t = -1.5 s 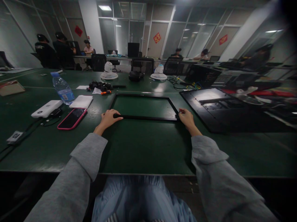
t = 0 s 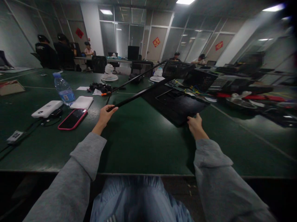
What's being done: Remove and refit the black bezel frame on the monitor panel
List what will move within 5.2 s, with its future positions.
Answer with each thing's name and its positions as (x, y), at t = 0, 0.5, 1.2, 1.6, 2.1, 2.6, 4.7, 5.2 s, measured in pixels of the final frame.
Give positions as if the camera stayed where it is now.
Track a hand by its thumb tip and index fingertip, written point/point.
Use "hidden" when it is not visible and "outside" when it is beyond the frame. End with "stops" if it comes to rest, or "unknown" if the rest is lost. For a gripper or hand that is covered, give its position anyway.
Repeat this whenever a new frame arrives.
black rectangular bezel frame: (148, 83) (150, 100) (145, 104) (145, 105) (144, 106) (143, 105) hidden (234, 102)
black monitor back panel: hidden (146, 106) (146, 106) (145, 106) (144, 107) (143, 107) hidden (231, 115)
left hand: (118, 108)/(115, 107) (122, 114)/(120, 111) (121, 116)/(119, 114) (114, 108)/(111, 106) (110, 109)/(109, 110) (110, 110)/(109, 109) (106, 109)/(106, 110) (106, 109)/(106, 109)

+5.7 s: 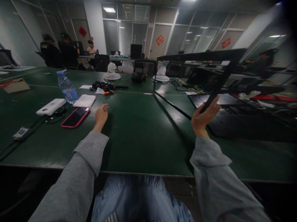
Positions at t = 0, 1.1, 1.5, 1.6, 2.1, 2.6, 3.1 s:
black rectangular bezel frame: (193, 83) (150, 92) (146, 105) (146, 107) stops
left hand: (105, 108)/(107, 104) (111, 106)/(109, 101) (111, 109)/(110, 108) (111, 110)/(110, 110) (112, 111)/(110, 111) (121, 113)/(117, 108) (126, 119)/(124, 117)
right hand: (201, 106)/(214, 96) (183, 110)/(187, 106) (181, 114)/(182, 111) (180, 114)/(180, 112) (180, 115)/(179, 112) stops

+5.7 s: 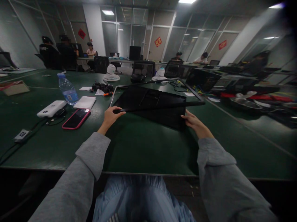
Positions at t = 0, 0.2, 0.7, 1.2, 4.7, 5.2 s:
black rectangular bezel frame: (152, 95) (152, 98) (147, 104) (146, 106) hidden (233, 96)
black monitor back panel: (155, 106) (148, 106) (147, 106) (146, 107) hidden (231, 114)
left hand: (124, 112)/(121, 110) (125, 113)/(121, 110) (122, 116)/(120, 113) (122, 119)/(119, 116) (109, 108)/(109, 110) (109, 108)/(109, 110)
right hand: (180, 116)/(182, 109) (185, 107)/(185, 108) (181, 112)/(181, 109) (179, 118)/(179, 112) unknown

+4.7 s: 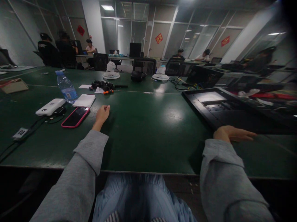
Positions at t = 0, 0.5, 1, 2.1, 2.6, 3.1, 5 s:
black rectangular bezel frame: hidden (236, 94) hidden (153, 90) (148, 98) (147, 104) (149, 103)
left hand: (109, 106)/(108, 108) (109, 106)/(108, 108) (110, 105)/(109, 105) (111, 106)/(111, 106) (112, 110)/(113, 108) (112, 111)/(111, 110) (123, 113)/(122, 112)

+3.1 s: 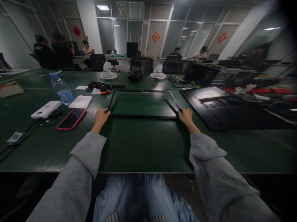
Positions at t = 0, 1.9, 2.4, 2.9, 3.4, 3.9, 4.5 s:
black rectangular bezel frame: (144, 104) (146, 102) (157, 96) (152, 94) (151, 102) (148, 102) (148, 102)
black monitor back panel: (228, 108) hidden hidden (157, 102) (148, 104) stops
left hand: (109, 112)/(108, 110) (120, 113)/(119, 112) (119, 111)/(118, 109) (120, 110)/(119, 108) (122, 113)/(121, 110) (122, 116)/(121, 114) (113, 110)/(111, 104)

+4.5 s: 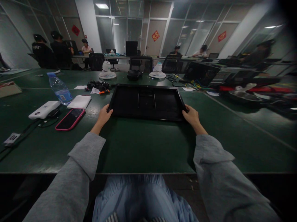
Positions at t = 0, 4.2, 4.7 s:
black rectangular bezel frame: (148, 102) (185, 83) (149, 97)
black monitor back panel: (148, 103) (229, 107) (229, 107)
left hand: (112, 110)/(111, 103) (105, 106)/(104, 105) (110, 105)/(104, 102)
right hand: (183, 111)/(183, 104) (202, 101)/(217, 92) (183, 104)/(183, 100)

